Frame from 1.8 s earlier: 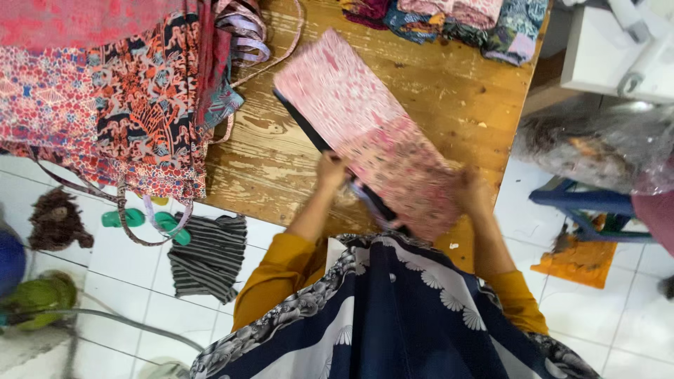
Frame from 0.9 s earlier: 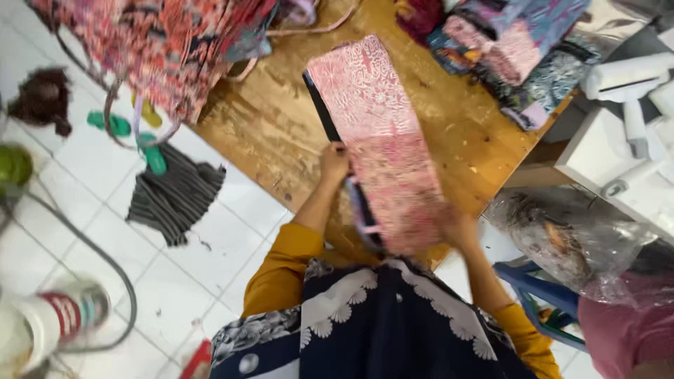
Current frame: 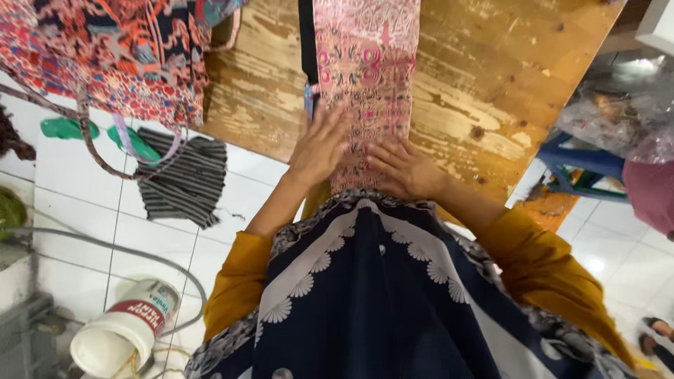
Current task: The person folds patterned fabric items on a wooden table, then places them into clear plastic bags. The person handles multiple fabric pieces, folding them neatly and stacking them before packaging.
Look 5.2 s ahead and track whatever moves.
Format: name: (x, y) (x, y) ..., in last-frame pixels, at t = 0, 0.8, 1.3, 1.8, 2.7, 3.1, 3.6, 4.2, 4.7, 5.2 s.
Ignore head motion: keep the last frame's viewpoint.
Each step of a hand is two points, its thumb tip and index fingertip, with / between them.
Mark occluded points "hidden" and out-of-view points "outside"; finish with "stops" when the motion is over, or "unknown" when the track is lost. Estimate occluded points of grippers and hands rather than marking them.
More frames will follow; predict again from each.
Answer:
pink and blue patterned fabric bag: (363, 68) (361, 52) (360, 44) (366, 54) (376, 52) (373, 71) (424, 59) (434, 68) (393, 100) (347, 87)
left hand: (344, 142)/(349, 113) (335, 162)/(330, 144) (324, 164)/(325, 159) (337, 168)/(341, 158) (346, 146)/(331, 136) (298, 131)/(289, 121) (232, 82)/(234, 71) (256, 110)/(247, 107) (275, 149)/(273, 148) (262, 165)/(261, 170)
right hand: (381, 180)/(371, 146) (380, 161)/(371, 136) (373, 175)/(368, 144) outside outside outside (623, 3)/outside outside outside outside

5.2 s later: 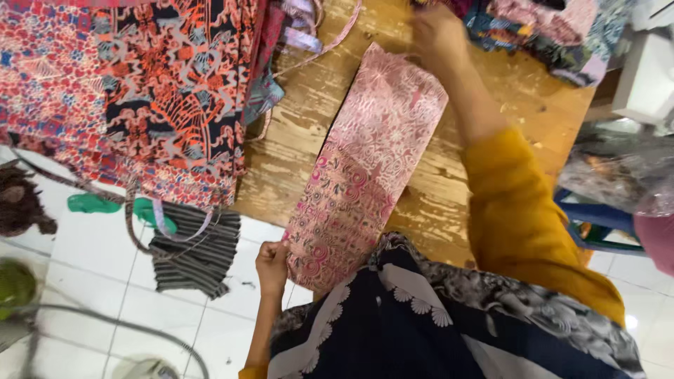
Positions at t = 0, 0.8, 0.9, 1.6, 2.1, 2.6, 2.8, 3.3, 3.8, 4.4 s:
pink and blue patterned fabric bag: (363, 168) (355, 164) (359, 162) (361, 151) (363, 146) (366, 149) (367, 146) (368, 149) (363, 141) (379, 128)
left hand: (285, 240)/(283, 245) (285, 238)/(284, 242) (285, 237)/(284, 242) (291, 230)/(290, 239) (316, 220)/(315, 225) (315, 222)/(308, 225) (317, 224)/(308, 225) (320, 225)/(312, 226) (318, 222)/(333, 216) (342, 196)/(335, 193)
right hand: (417, 37)/(421, 22) (399, 71)/(402, 71) (404, 61)/(398, 56) (386, 73)/(400, 38) (378, 258)/(358, 227) (395, 254)/(374, 251) (392, 257)/(377, 247) (387, 266)/(375, 248) (388, 212)/(386, 206) (383, 232)/(385, 202)

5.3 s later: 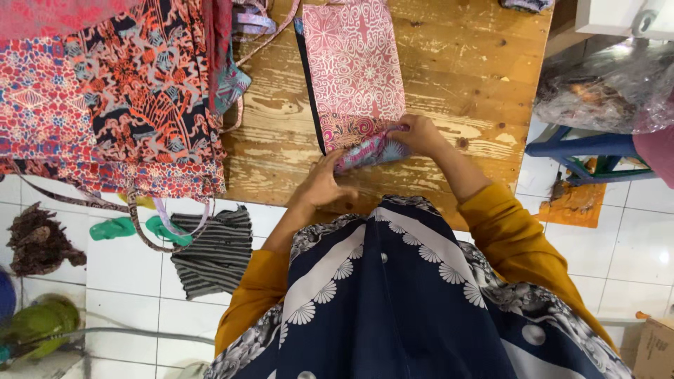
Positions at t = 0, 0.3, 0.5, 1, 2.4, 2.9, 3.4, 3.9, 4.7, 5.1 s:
pink and blue patterned fabric bag: (352, 86) (346, 93) (346, 97) (337, 104) (343, 121) (346, 126) (346, 130) (355, 141) (357, 150) (353, 155)
left hand: (355, 184)/(342, 151) (336, 150)/(332, 150) (337, 154)/(330, 143) (333, 164)/(324, 164) (341, 145)/(315, 127) (331, 144)/(320, 124) (325, 140)/(328, 126) (343, 143)/(338, 139) (351, 161)/(347, 151) (328, 171)/(304, 155)
right hand: (390, 136)/(395, 127) (389, 131)/(398, 112) (379, 165)/(369, 139) (368, 168)/(354, 154) (354, 109)/(327, 90) (357, 122)/(339, 102) (366, 110)/(359, 104) (354, 133)/(348, 111) (376, 167)/(361, 146) (380, 175)/(367, 158)

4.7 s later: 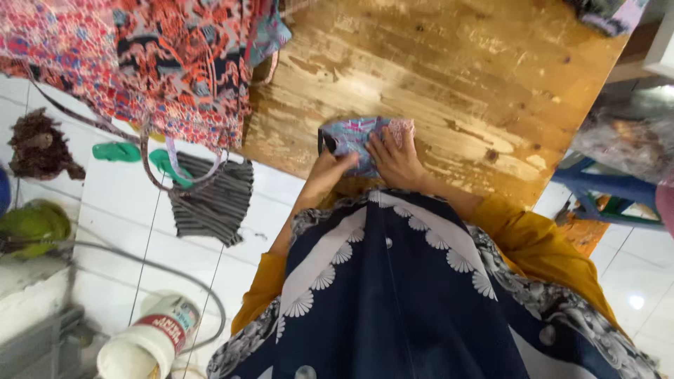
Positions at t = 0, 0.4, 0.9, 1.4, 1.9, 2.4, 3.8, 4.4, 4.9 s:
pink and blue patterned fabric bag: (364, 145) (359, 149) (357, 156) (361, 142) (366, 155) (373, 172) (389, 177) (388, 182) (374, 151)
left hand: (355, 154)/(354, 143) (330, 159)/(310, 137) (333, 170)/(327, 160) (321, 158)/(338, 146) (341, 167)/(334, 148) (362, 161)/(358, 164) (366, 184)/(368, 177) (361, 186)/(362, 182) (352, 131)/(359, 123)
right hand: (379, 167)/(369, 142) (380, 175)/(372, 155) (388, 164)/(386, 119) (397, 160)/(396, 142) (390, 152)/(367, 126) (400, 188)/(391, 166) (411, 180)/(412, 167) (421, 186)/(416, 178) (419, 135)/(417, 135)

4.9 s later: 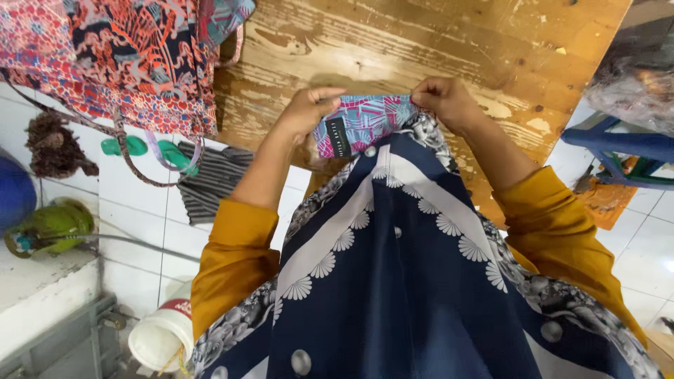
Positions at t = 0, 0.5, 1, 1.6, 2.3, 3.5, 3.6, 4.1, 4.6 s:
pink and blue patterned fabric bag: (366, 122) (378, 100) (382, 115) (386, 120) (372, 119) (409, 47) (407, 49) (397, 73) (380, 81)
left hand: (340, 103)/(348, 94) (348, 75)/(346, 65) (355, 93)/(354, 86) (370, 112)/(357, 102) (376, 78)/(376, 79) (419, 58)/(416, 31) (419, 57)/(414, 21) (393, 58)/(400, 23) (375, 66)/(391, 45)
right hand: (413, 100)/(411, 100) (412, 71)/(413, 68) (416, 92)/(419, 70) (416, 89)/(420, 76) (395, 131)/(402, 96) (431, 26)/(434, 24) (430, 23)/(438, 29) (426, 29)/(413, 29) (402, 33)/(409, 37)

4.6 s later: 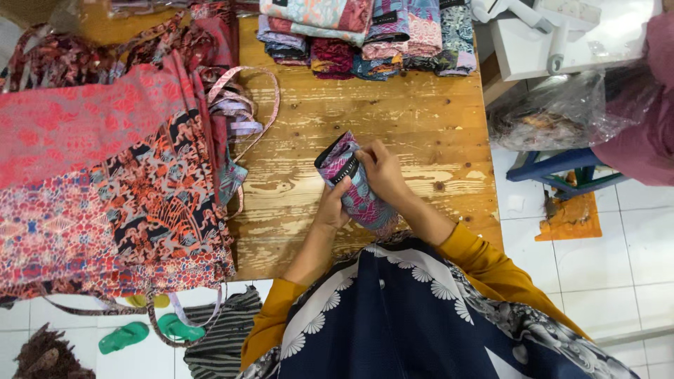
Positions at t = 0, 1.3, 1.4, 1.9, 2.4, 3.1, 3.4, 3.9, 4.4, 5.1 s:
pink and blue patterned fabric bag: (356, 184) (400, 192) (398, 190) (399, 190) (403, 180) (415, 173) (425, 160) (433, 164) (438, 56) (410, 19)
left hand: (350, 177)/(353, 160) (364, 184)/(362, 182) (363, 183)/(362, 181) (376, 178)/(374, 174) (401, 174)/(392, 160) (407, 155)/(387, 138) (410, 147)/(405, 142) (426, 131)/(410, 111) (417, 96)/(408, 90) (397, 63)/(395, 42)
right hand: (358, 151)/(363, 152) (421, 160)/(418, 147) (411, 189)/(409, 163) (421, 190)/(414, 166) (415, 160)/(402, 128) (412, 154)/(413, 143) (428, 149)/(430, 122) (434, 143)/(430, 125) (457, 16)/(450, 6) outside

